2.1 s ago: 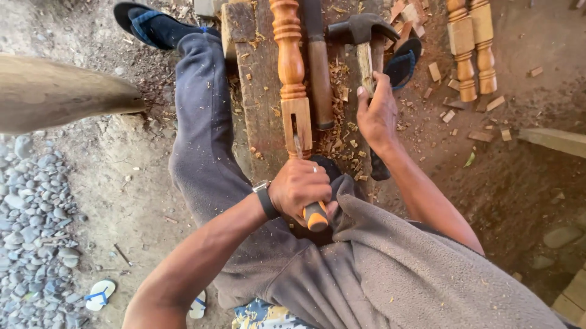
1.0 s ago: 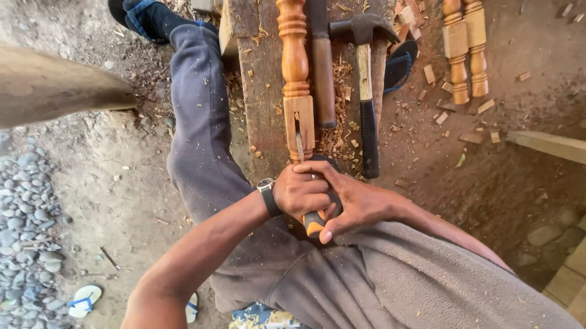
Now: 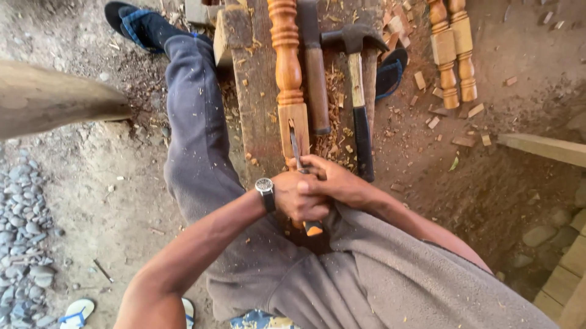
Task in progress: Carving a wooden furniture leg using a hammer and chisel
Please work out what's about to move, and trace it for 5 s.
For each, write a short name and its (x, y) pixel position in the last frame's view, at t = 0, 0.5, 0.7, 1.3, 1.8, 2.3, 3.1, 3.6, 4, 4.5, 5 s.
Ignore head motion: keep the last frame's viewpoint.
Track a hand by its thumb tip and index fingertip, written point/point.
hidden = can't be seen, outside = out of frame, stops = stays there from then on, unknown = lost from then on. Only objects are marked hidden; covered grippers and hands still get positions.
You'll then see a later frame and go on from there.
chisel with orange and black handle: (303, 181) (309, 192) (308, 194) (313, 193) (315, 187) (311, 185) (302, 170) (301, 173) (303, 170) (302, 179) (306, 198)
left hand: (325, 209)/(320, 207) (343, 228)/(330, 223) (345, 225)/(328, 224) (344, 227)/(337, 222) (350, 219)/(339, 211) (337, 211)/(327, 204) (319, 210)/(312, 199) (286, 211)/(282, 188) (290, 178)/(301, 178) (311, 204)/(308, 202) (305, 246)/(313, 236)
right hand: (299, 193)/(292, 164) (305, 198)/(301, 187) (306, 188)/(300, 190) (313, 189)/(310, 199) (321, 184)/(305, 177) (329, 247)/(305, 163) (300, 227)/(299, 159) (301, 178)/(298, 164) (300, 171)/(295, 172) (299, 182)/(295, 175) (301, 192)/(306, 194)

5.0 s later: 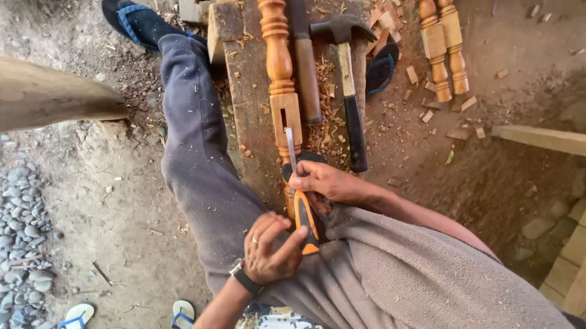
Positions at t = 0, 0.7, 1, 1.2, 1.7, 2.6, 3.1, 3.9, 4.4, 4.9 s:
chisel with orange and black handle: (299, 190) (297, 240) (297, 187) (294, 182) (297, 166) (294, 169) (290, 177) (289, 175) (288, 180) (292, 173)
claw hammer with black grip: (349, 91) (349, 91) (348, 94) (346, 92) (365, 100) (397, 227) (384, 205) (372, 205) (373, 202) (364, 202)
left hand: (298, 238)/(305, 227) (317, 269)/(317, 271) (319, 226)/(315, 217) (321, 222)/(317, 210) (333, 185)/(318, 184) (323, 177)/(310, 187) (314, 197)/(303, 198) (315, 189)/(303, 193) (310, 205)/(309, 189) (316, 201)/(303, 199)
right hand: (294, 184)/(299, 187) (309, 124)/(305, 133) (343, 121)/(361, 107) (341, 115)/(356, 100) (357, 116)/(367, 105) (389, 225)/(404, 211) (365, 226)/(386, 204) (353, 221)/(368, 205) (345, 222)/(362, 201) (344, 223)/(358, 201)

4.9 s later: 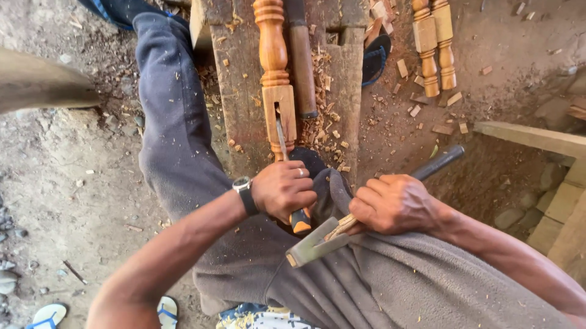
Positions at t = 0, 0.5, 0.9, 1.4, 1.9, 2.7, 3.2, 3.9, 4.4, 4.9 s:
chisel with orange and black handle: (289, 174) (290, 174) (288, 173) (288, 168) (285, 169) (288, 173) (288, 175) (285, 169) (266, 45) (276, 65)
claw hammer with black grip: (371, 210) (375, 220) (369, 213) (369, 203) (364, 197) (364, 225) (366, 217) (372, 207) (434, 121) (414, 99)
left hand: (316, 205)/(301, 201) (317, 202)/(302, 199) (311, 202)/(300, 196) (306, 197)/(300, 192) (305, 192)/(296, 189) (314, 208)/(306, 202) (316, 206)/(304, 203) (312, 194)/(304, 193) (291, 8)/(287, 8) (310, 33)/(300, 32)
right hand: (346, 229)/(360, 205) (353, 232)/(364, 220) (347, 214)/(360, 206) (344, 209)/(354, 201) (339, 201)/(355, 190) (357, 222)/(357, 214) (357, 218)/(355, 210) (365, 204)/(365, 195) (433, 123)/(417, 131) (395, 105)/(403, 103)

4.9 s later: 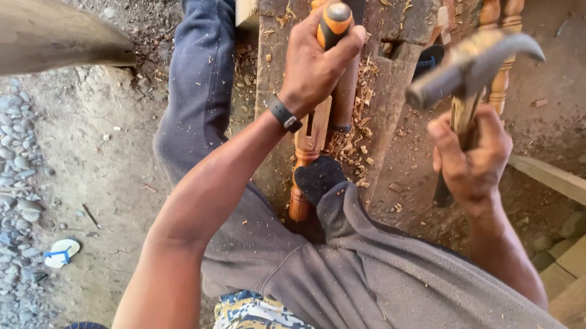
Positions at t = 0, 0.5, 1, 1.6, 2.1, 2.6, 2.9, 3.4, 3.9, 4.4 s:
chisel with orange and black handle: (322, 64) (322, 57) (324, 54) (334, 137) (328, 60) (328, 61) (328, 56) (324, 56) (334, 100) (297, 113)
claw hammer with black grip: (461, 123) (450, 10) (453, 12) (463, 38) (466, 39) (467, 34) (459, 17) (446, 28) (470, 110) (445, 169)
left hand: (366, 37)/(355, 33) (358, 23)/(353, 19) (358, 25)/(351, 24) (362, 123)/(350, 133) (376, 34)/(358, 45) (365, 30)/(357, 17) (367, 24)/(356, 24) (357, 35)/(354, 25) (378, 109)/(353, 111) (328, 117)/(316, 119)
right hand: (438, 126)/(447, 126) (462, 6)/(469, 33) (445, 17)/(452, 32) (433, 32)/(444, 14) (435, 29)/(441, 20) (443, 34)/(445, 32) (435, 34)/(436, 32) (441, 32)/(441, 35) (443, 95)/(457, 97) (429, 161)/(438, 161)

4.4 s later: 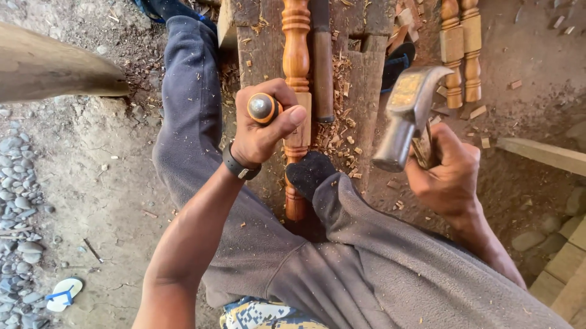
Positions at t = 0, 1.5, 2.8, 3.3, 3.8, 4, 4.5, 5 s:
chisel with orange and black handle: (273, 115) (299, 151) (282, 116) (317, 143) (300, 149) (300, 148) (304, 102) (296, 131)
claw hammer with black grip: (426, 157) (413, 174) (424, 177) (425, 175) (456, 176) (401, 174) (412, 165) (419, 166)
left hand: (301, 116)/(292, 120) (322, 151)/(315, 156) (313, 127)/(296, 131) (346, 158)/(334, 157) (328, 166)/(318, 165) (324, 164)/(317, 158) (337, 98)/(320, 102) (329, 140)/(321, 142)
right hand: (410, 151)/(418, 150) (387, 171)/(398, 171) (400, 177)/(410, 171) (404, 175)/(416, 170) (437, 162)/(439, 167) (394, 159)/(408, 164) (402, 164)/(406, 157) (408, 161)/(417, 163)

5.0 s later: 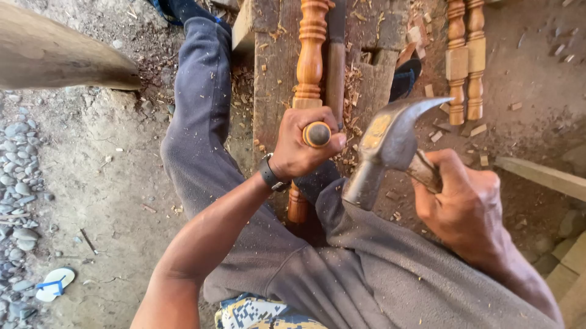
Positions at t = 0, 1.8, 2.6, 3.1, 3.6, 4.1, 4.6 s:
chisel with orange and black handle: (312, 133) (315, 70) (323, 115) (311, 68) (311, 64) (308, 64) (305, 52)
claw hammer with black grip: (428, 175) (464, 70) (428, 84) (429, 136) (435, 149) (438, 149) (438, 155)
left hand: (344, 144)/(335, 146) (343, 46)/(334, 47) (350, 123)/(334, 118) (341, 38)/(327, 47) (343, 33)/(324, 55) (340, 27)/(333, 36) outside/(300, 12)
right hand: (417, 170)/(427, 172) (418, 15)/(429, 34) (408, 76)/(417, 74) (405, 126)/(417, 128) (411, 139)/(424, 142) (412, 142)/(424, 143) (411, 148)/(424, 151)

